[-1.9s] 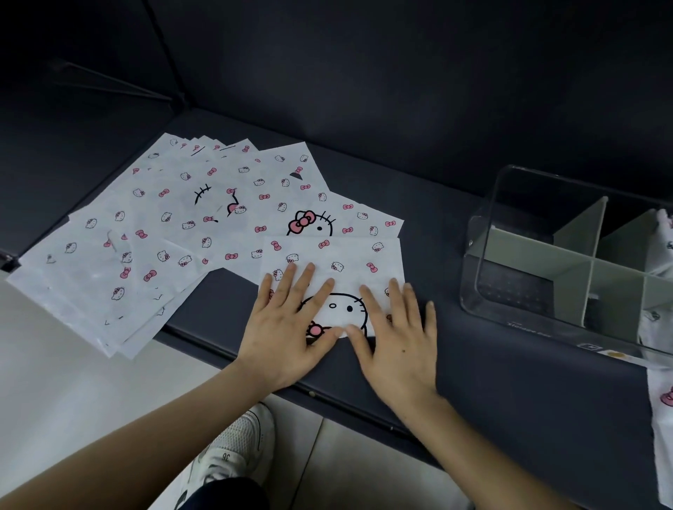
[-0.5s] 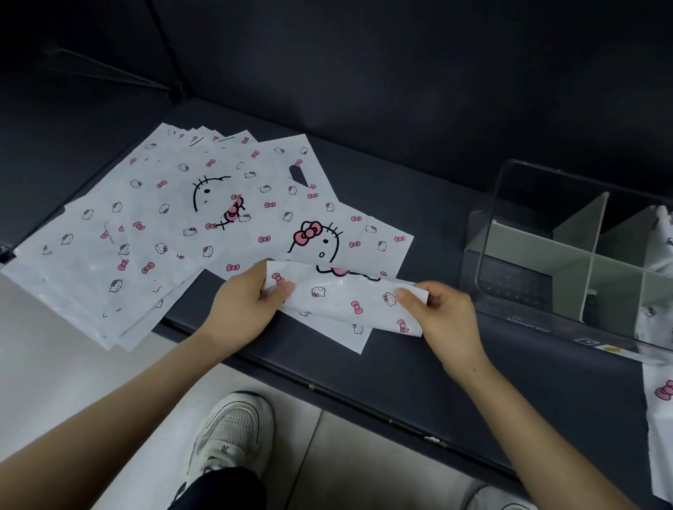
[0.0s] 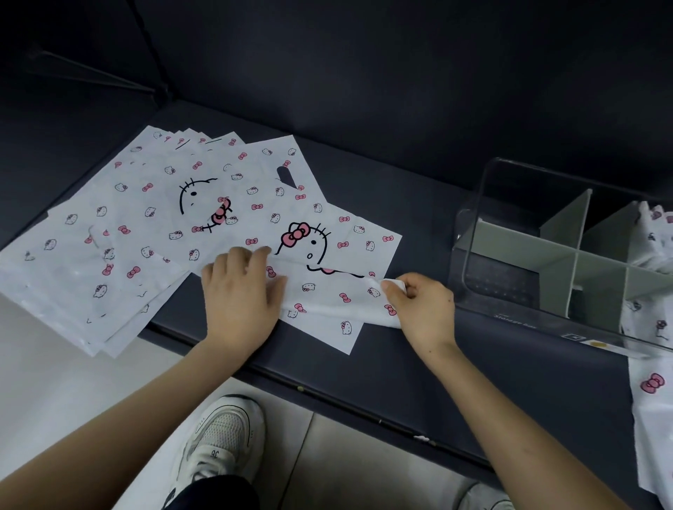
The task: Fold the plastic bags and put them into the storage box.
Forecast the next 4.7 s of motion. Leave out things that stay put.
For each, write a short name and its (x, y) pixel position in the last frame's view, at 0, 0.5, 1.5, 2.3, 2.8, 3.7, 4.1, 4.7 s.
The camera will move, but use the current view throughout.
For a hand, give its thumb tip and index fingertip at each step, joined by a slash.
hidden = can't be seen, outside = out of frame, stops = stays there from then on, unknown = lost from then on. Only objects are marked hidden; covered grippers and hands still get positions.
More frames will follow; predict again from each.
left hand: (278, 273)/(262, 255) (334, 296)/(322, 257) (339, 307)/(337, 255) (350, 348)/(352, 311) (318, 286)/(326, 306) (331, 293)/(331, 272) (340, 299)/(326, 273) (349, 284)/(315, 243)
right hand: (389, 282)/(392, 300) (391, 279)/(392, 293) (385, 297)/(393, 278) (365, 339)/(371, 314) (353, 289)/(355, 306) (348, 281)/(363, 305) (349, 308)/(376, 295) (361, 304)/(366, 287)

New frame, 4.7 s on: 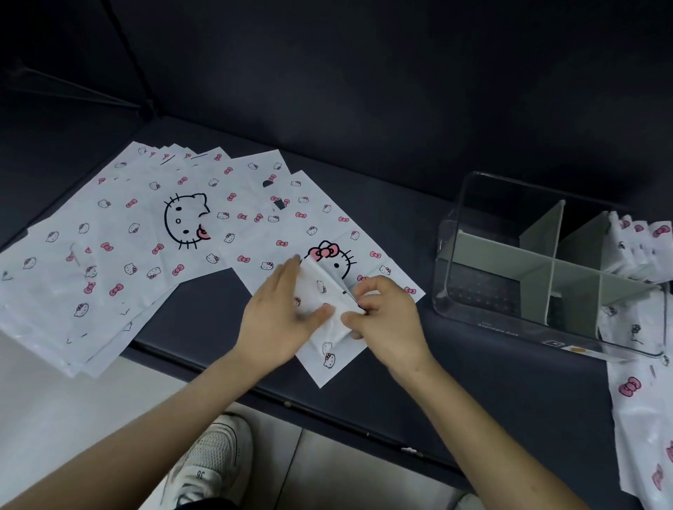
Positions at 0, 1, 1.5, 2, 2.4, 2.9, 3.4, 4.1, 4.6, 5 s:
white Hello Kitty plastic bag: (326, 303) outside outside (670, 240) (654, 251) (666, 249) hidden hidden hidden hidden
white Hello Kitty plastic bag: (321, 263) (321, 263) (321, 263) (321, 263) (321, 263) (321, 263) (321, 263) (326, 304) (337, 274) (324, 263)
left hand: (334, 297)/(300, 256) (645, 238)/(656, 220) (640, 260)/(649, 248) (629, 262)/(654, 238) (621, 265)/(645, 241) (600, 263)/(610, 237) (314, 310)/(305, 279) (296, 362)/(311, 297) (273, 279)/(283, 282) (256, 270)/(256, 292)
right hand: (347, 317)/(351, 299) outside outside outside (672, 246)/(653, 272) (671, 252)/(662, 260) (363, 316)/(368, 302) (366, 327)/(376, 345) (404, 218)/(367, 247) (393, 264)/(362, 258)

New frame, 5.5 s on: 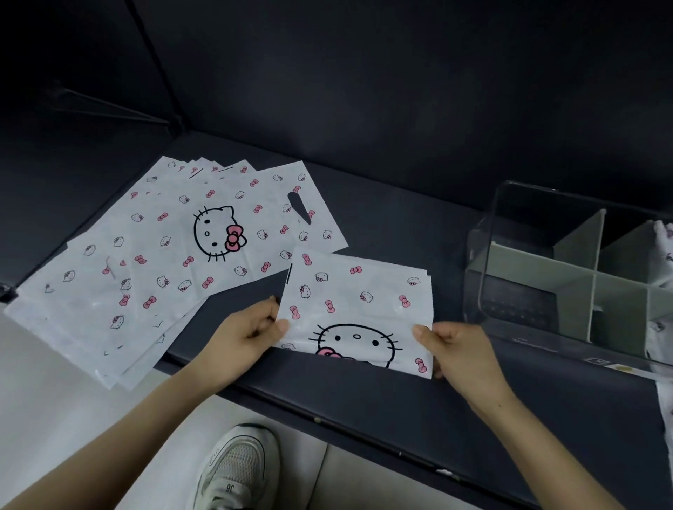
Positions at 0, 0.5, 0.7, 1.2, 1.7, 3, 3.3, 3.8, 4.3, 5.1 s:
white Hello Kitty plastic bag: (357, 313) (360, 319) (363, 318) (360, 315) (358, 316) (366, 334) (362, 326) (362, 324) (360, 326) (369, 335)
left hand: (288, 321)/(279, 331) (337, 329)/(339, 309) (337, 336)/(343, 307) (360, 350)/(347, 300) (364, 354)/(346, 299) (304, 314)/(295, 311) (303, 299)/(292, 304) (313, 294)/(300, 286) (373, 335)/(356, 288) (373, 347)/(369, 292)
right hand: (410, 325)/(429, 356) (415, 329)/(445, 353) (422, 329)/(442, 352) (423, 324)/(435, 346) (422, 367)/(428, 328) (411, 333)/(410, 345) (409, 316)/(407, 327) (410, 308)/(410, 315) (426, 304)/(432, 292) (417, 352)/(431, 325)

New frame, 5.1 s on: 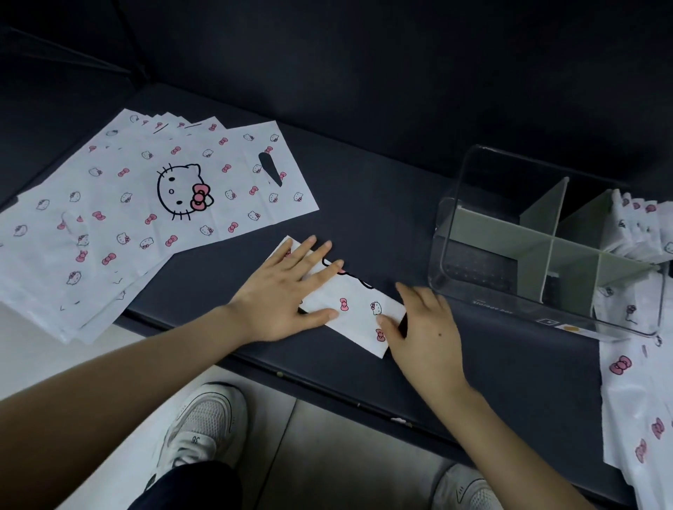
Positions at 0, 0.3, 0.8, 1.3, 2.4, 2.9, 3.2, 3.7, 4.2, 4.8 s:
white Hello Kitty plastic bag: (336, 298) (335, 303) (334, 303) (333, 282) (324, 289) (322, 296) (320, 296) (317, 294) (323, 292) (541, 246)
left hand: (338, 306)/(338, 254) (334, 312)/(344, 265) (342, 339)/(352, 292) (332, 293)/(331, 329) (313, 302)/(311, 268) (307, 311)/(303, 275) (304, 317)/(321, 281) (314, 314)/(313, 279) (316, 299)/(304, 257) (521, 217)/(522, 222)
right hand: (381, 313)/(396, 288) (373, 323)/(380, 320) (371, 336)/(377, 323) (386, 273)/(386, 265) (345, 288)/(348, 301) (343, 288)/(349, 301) (340, 286)/(346, 297) (343, 306)/(350, 308) (344, 305)/(350, 290) (553, 259)/(538, 248)

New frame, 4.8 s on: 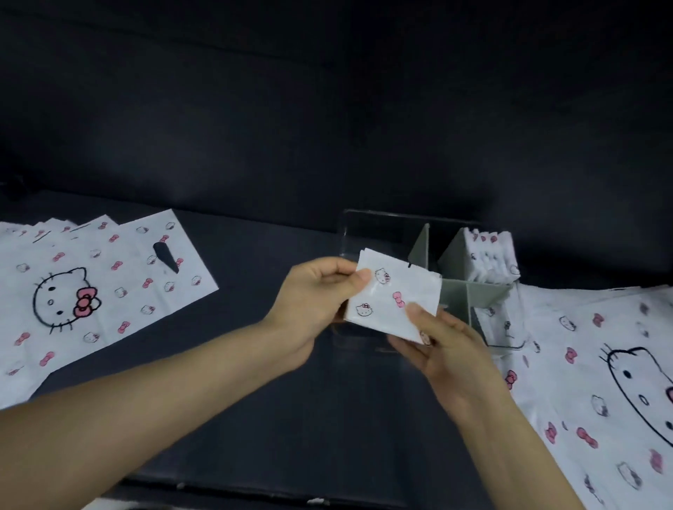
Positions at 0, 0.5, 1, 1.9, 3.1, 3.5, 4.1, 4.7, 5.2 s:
white Hello Kitty plastic bag: (394, 297) (599, 297) (523, 247) (489, 256) hidden hidden hidden hidden hidden
white Hello Kitty plastic bag: (65, 298) (65, 298) (65, 298) (65, 298) (134, 319) (186, 325) (208, 292) (200, 346) (202, 342)
left hand: (370, 276)/(372, 280) (517, 271)/(535, 254) (495, 269)/(504, 248) (475, 278)/(481, 250) (152, 377)/(168, 349) (169, 430)/(181, 366) (102, 333)/(133, 342) (125, 375)/(104, 353) (111, 405)/(102, 359)
right hand: (406, 306)/(397, 297) (622, 299)/(628, 300) (540, 239)/(533, 240) (504, 259)/(495, 272) (214, 369)/(220, 346) (225, 373)/(240, 393) (243, 272)/(223, 285) (254, 338)/(276, 363) (253, 334)/(276, 355)

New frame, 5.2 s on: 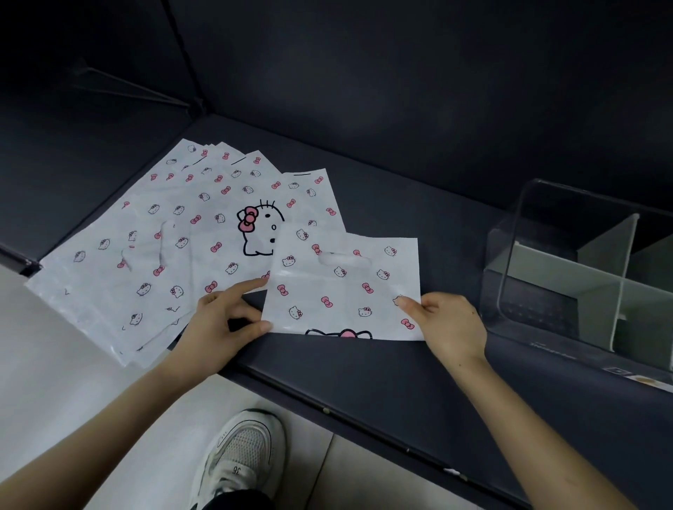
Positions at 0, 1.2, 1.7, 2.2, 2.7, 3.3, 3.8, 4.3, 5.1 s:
white Hello Kitty plastic bag: (345, 286) (338, 296) (343, 297) (359, 330) (352, 313) (355, 315) (353, 314) (355, 316) (368, 334)
left hand: (271, 321)/(271, 279) (342, 331)/(329, 286) (340, 330)/(328, 284) (308, 344)/(320, 318) (297, 290)/(280, 270) (340, 307)/(332, 280) (352, 323)/(339, 272) (351, 324)/(339, 271) (355, 329)/(364, 284)
right hand: (399, 291)/(414, 317) (363, 327)/(388, 289) (400, 341)/(399, 330) (419, 334)/(421, 346) (410, 294)/(416, 302) (412, 293)/(418, 302) (415, 311)/(413, 293) (416, 334)/(423, 306) (404, 358)/(408, 340)

